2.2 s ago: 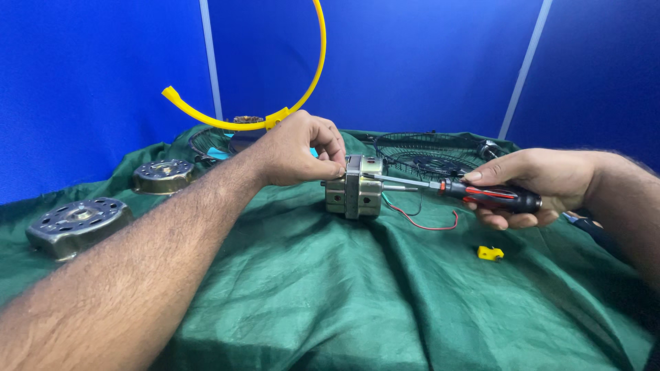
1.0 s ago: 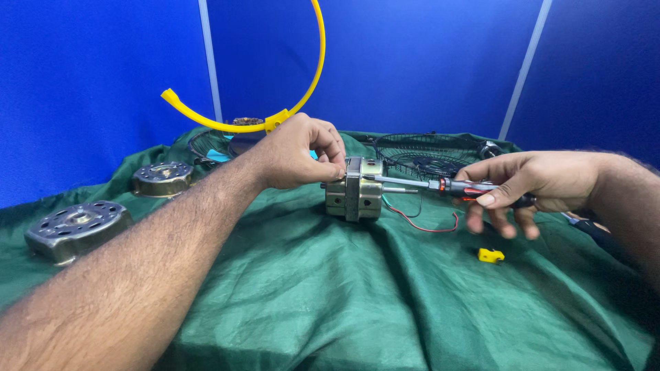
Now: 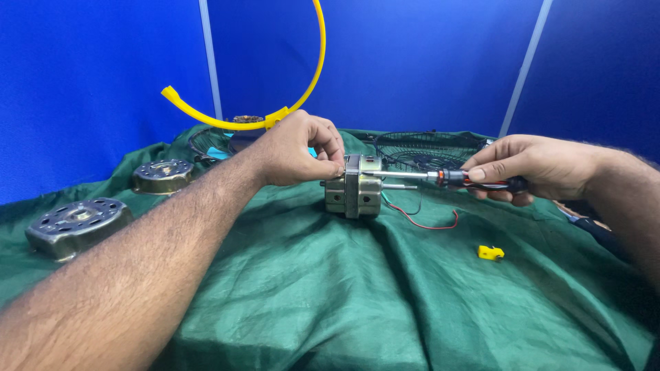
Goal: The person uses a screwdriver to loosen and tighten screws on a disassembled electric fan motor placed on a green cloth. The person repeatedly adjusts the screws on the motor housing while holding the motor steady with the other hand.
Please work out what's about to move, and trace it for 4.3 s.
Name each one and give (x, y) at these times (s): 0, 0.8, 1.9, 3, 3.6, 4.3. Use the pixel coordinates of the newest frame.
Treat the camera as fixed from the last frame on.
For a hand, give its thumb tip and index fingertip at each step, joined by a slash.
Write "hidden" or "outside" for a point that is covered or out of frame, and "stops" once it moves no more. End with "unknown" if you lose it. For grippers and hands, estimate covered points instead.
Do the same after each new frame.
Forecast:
right hand: (470, 171)/(467, 185) (468, 190)/(461, 184) (471, 187)/(464, 185) (471, 165)/(466, 184) (470, 167)/(467, 193) (466, 179)/(463, 182)

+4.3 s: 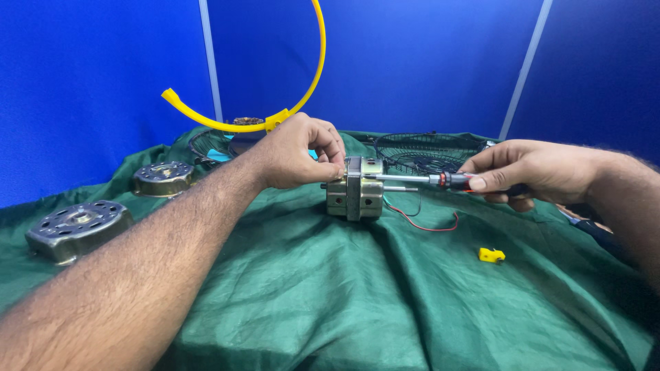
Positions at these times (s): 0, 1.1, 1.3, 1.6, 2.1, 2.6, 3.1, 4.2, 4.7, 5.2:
right hand: (466, 181)/(463, 184) (473, 174)/(473, 192) (469, 200)/(461, 189) (471, 162)/(468, 194) (470, 161)/(469, 198) (468, 178)/(466, 192) (469, 198)/(457, 186) (466, 193)/(456, 181) (470, 177)/(466, 186) (468, 170)/(464, 184)

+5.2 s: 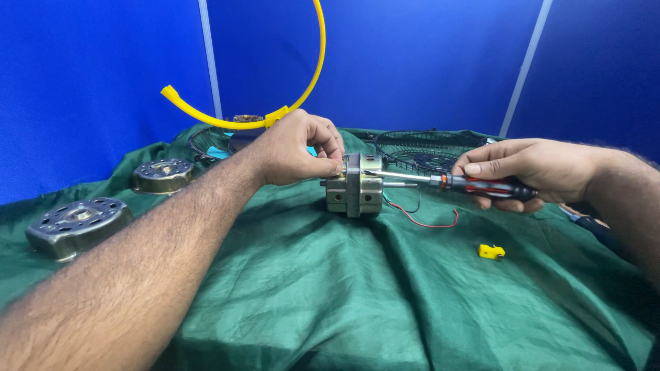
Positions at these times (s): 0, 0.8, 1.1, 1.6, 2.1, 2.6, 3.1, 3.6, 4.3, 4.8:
right hand: (468, 167)/(463, 182) (464, 191)/(458, 183) (467, 163)/(465, 190) (470, 156)/(462, 185) (466, 189)/(459, 185) (466, 190)/(455, 182) (461, 168)/(457, 177) (464, 156)/(456, 181) (463, 169)/(460, 181) (457, 185)/(452, 183)

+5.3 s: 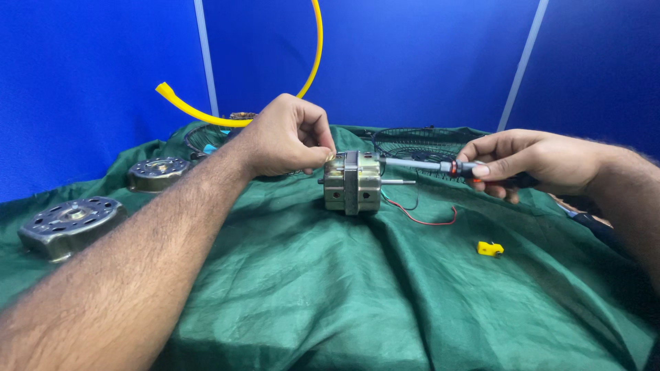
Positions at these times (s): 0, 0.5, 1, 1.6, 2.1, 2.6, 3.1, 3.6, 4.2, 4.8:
red and black screwdriver: (464, 169) (409, 121) (383, 134) (416, 106) (427, 99) (438, 96) (438, 96) (442, 97) (469, 104) (432, 150)
long metal screw: (372, 170) (372, 170) (368, 171) (379, 151) (388, 150) (242, 155) (202, 175) (155, 199) stops
left hand: (329, 155)/(324, 152) (342, 168)/(333, 158) (347, 169)/(337, 160) (382, 135)/(383, 134) (384, 155)/(381, 146) (239, 146)/(240, 142) (180, 195)/(177, 183) (188, 177)/(175, 171) (322, 107)/(317, 94) (354, 148)/(348, 176)
right hand: (470, 170)/(459, 175) (401, 160)/(406, 141) (374, 171)/(390, 150) (393, 148)/(401, 125) (398, 145)/(411, 124) (411, 134)/(417, 121) (411, 134)/(420, 123) (416, 135)/(425, 124) (461, 120)/(454, 123) (424, 165)/(429, 175)

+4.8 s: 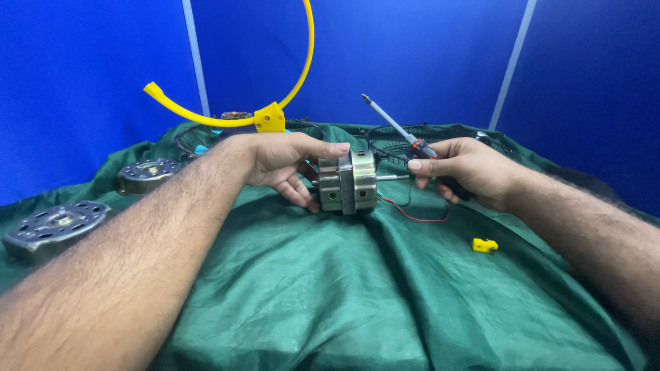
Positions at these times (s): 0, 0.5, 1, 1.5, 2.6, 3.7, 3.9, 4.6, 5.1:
red and black screwdriver: (421, 148) (406, 147) (436, 155) (445, 186) (449, 179) (448, 177) (446, 179) (447, 184) (447, 177)
left hand: (343, 148)/(338, 175) (334, 175)/(341, 163) (327, 183)/(327, 142) (333, 179)/(330, 165) (329, 172)/(331, 168) stops
right hand: (413, 164)/(418, 174) (399, 179)/(401, 173) (431, 165)/(437, 180) (451, 179)/(446, 195) (455, 177)/(447, 187) (458, 175)/(441, 181) (457, 177)/(437, 181) (455, 172)/(447, 197) (455, 174)/(456, 189)

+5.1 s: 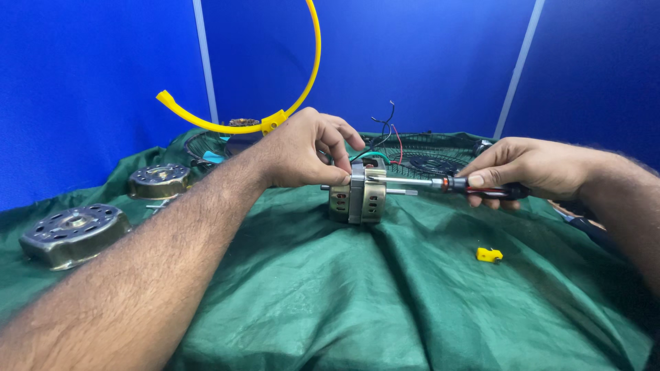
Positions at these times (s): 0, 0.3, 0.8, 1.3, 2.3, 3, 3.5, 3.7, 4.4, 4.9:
left hand: (342, 179)/(342, 176) (342, 179)/(342, 176) (342, 180)/(340, 175) (341, 178)/(338, 176) (340, 180)/(339, 174) (339, 177)/(336, 173) (340, 171)/(337, 168) (344, 174)/(345, 161) stops
right hand: (464, 182)/(465, 197) (457, 201)/(453, 192) (457, 199)/(458, 196) (462, 175)/(461, 194) (470, 182)/(459, 199) (466, 173)/(455, 195) (457, 195)/(453, 192) (462, 195)/(454, 190) (469, 191)/(456, 199) (466, 179)/(457, 188)

